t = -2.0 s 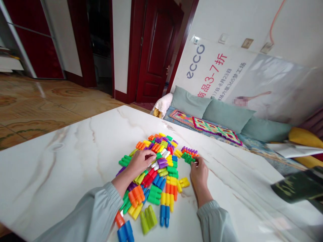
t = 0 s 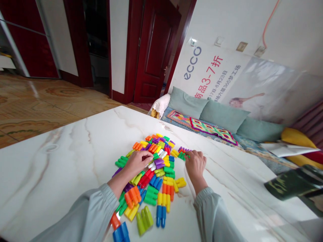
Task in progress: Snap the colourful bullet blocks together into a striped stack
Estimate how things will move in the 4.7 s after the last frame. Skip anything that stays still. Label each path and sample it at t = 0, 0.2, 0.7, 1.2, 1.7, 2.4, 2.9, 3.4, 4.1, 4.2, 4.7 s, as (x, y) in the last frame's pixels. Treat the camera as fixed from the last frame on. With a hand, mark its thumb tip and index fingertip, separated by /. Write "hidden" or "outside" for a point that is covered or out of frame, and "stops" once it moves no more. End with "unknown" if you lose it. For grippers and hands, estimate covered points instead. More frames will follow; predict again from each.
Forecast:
left hand: (152, 158)/(154, 159) (152, 158)/(154, 159) (152, 158)/(154, 159) (152, 158)/(153, 159) (152, 159)/(154, 158) (152, 159)/(154, 158) (151, 158)/(154, 156) (155, 175)/(162, 159) (153, 157)/(154, 158) (150, 152)/(151, 151) (152, 153)/(155, 151)
right hand: (187, 155)/(186, 154) (193, 158)/(195, 154) (196, 163)/(195, 161) (195, 160)/(196, 158) (181, 167)/(181, 166) (177, 169)/(175, 170) (176, 168)/(175, 167) (165, 174)/(164, 165) (167, 171)/(165, 166) (168, 171)/(165, 162) (167, 170)/(171, 157)

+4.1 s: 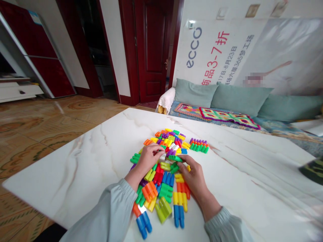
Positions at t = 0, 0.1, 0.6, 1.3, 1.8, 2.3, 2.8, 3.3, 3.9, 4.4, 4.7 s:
blue two-prong block: hidden hidden hidden (183, 158) (182, 161) (184, 162) (182, 165) (184, 163) (189, 164) (190, 161) (184, 162)
left hand: (164, 151)/(164, 152) (160, 147)/(161, 146) (162, 147)/(165, 145) (160, 153)/(165, 150) (170, 159)/(171, 159) (169, 166)/(174, 161) (170, 167)/(175, 163) (171, 169)/(177, 162) (171, 166)/(174, 162) (172, 160)/(174, 151) (173, 165)/(174, 148)
right hand: (179, 163)/(176, 158) (180, 163)/(176, 155) (179, 162)/(182, 149) (180, 162)/(180, 157) (179, 164)/(178, 158) (179, 165)/(179, 154) (179, 167)/(173, 155) (179, 162)/(176, 156) (182, 160)/(181, 156) (182, 157)/(181, 153) (177, 163)/(178, 150)

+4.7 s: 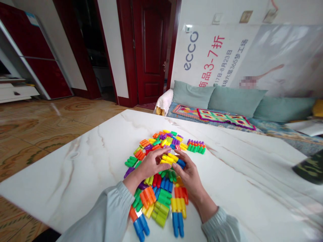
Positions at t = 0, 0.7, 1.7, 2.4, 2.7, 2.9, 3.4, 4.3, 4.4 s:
yellow two-prong block: (169, 159) (166, 158) (165, 159) (158, 150) (159, 152) (161, 154) (163, 156) (157, 144) (157, 143)
blue two-prong block: (181, 163) (178, 160) (175, 157) (183, 156) (178, 159) (179, 162) (180, 160) stops
left hand: (170, 166)/(171, 149) (170, 162)/(169, 155) (171, 164)/(173, 157) (163, 154)/(162, 146) (165, 157)/(162, 148) (165, 159)/(165, 150) (166, 161)/(168, 152) (155, 145)/(157, 143) (155, 146)/(156, 141)
right hand: (174, 164)/(175, 151) (172, 165)/(177, 153) (172, 165)/(172, 163) (183, 158)/(184, 157) (177, 164)/(175, 161) (176, 164)/(175, 160) (177, 162)/(176, 157) (186, 157)/(183, 156) (187, 156)/(184, 156)

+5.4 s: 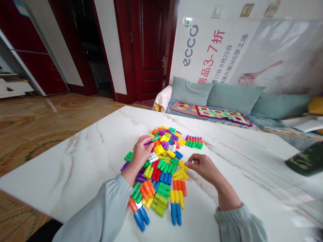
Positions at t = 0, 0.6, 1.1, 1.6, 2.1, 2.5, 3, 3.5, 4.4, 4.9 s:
orange three-prong block: (180, 186) (180, 186) (175, 172) (177, 173) (180, 173) (178, 172) (176, 172) (175, 173) (171, 169) (170, 166)
yellow three-prong block: (177, 197) (177, 197) (174, 180) (174, 180) (173, 172) (174, 165) (169, 168) (169, 167) (168, 158) (159, 148)
blue two-prong block: (176, 214) (176, 214) (173, 193) (171, 190) (169, 178) (171, 157) (164, 161) (161, 158) (156, 154) hidden
left hand: (152, 143)/(155, 139) (151, 144)/(154, 141) (152, 144)/(155, 142) (155, 145)/(159, 143) (158, 146)/(161, 145) (169, 160)/(172, 151) (169, 155)/(169, 156) (171, 161)/(170, 160) (167, 153)/(169, 153) (163, 149)/(160, 148)
right hand: (186, 163)/(189, 166) (186, 202)/(177, 188) (181, 180)/(174, 175) (180, 187)/(169, 178) (178, 179)/(168, 168) (168, 165)/(166, 163) (166, 166)/(172, 172) (165, 167)/(168, 170) (167, 168)/(173, 159) (166, 166)/(170, 168)

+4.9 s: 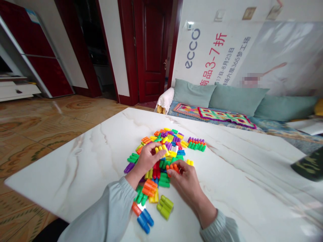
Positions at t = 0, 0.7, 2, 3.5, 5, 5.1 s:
orange three-prong block: (173, 169) (169, 181) stops
yellow three-prong block: (161, 150) (165, 148) hidden (164, 156) (163, 153) (163, 153)
yellow three-prong block: (190, 163) hidden hidden (179, 160) (193, 150) (193, 149)
left hand: (165, 151)/(163, 150) (164, 148)/(165, 146) (161, 147)/(160, 146) (162, 158)/(167, 154) stops
right hand: (168, 168)/(172, 170) (178, 163)/(178, 151) unknown

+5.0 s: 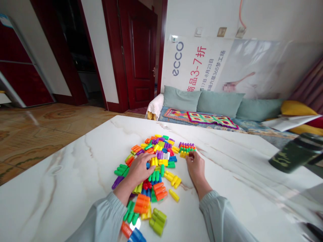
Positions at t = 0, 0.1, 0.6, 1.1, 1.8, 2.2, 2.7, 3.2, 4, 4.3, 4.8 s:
yellow three-prong block: (154, 161) (154, 161) (154, 157) (158, 166) (152, 151) (161, 165) stops
small yellow bullet block: (169, 175) (169, 175) (169, 175) (169, 175) (169, 175) (169, 175) (169, 175) (169, 175) (172, 175) (172, 175) (175, 167)
left hand: (152, 165)/(157, 156) (152, 165)/(157, 156) (153, 160)/(155, 149) (160, 170)/(164, 160) (150, 152)/(148, 145) (150, 153)/(150, 148) (144, 150)/(145, 148) (146, 151)/(147, 149) (147, 151)/(150, 156) (146, 150)/(149, 152) (145, 150)/(148, 151)
right hand: (188, 156)/(188, 154) (188, 156)/(188, 154) (188, 155)/(187, 155) (164, 169)/(162, 163) (179, 160)/(177, 158) (179, 159)/(177, 159) (179, 160)/(177, 159) (178, 160)/(176, 161) (169, 179)/(172, 171) (173, 178)/(173, 174) (172, 165)/(173, 166)

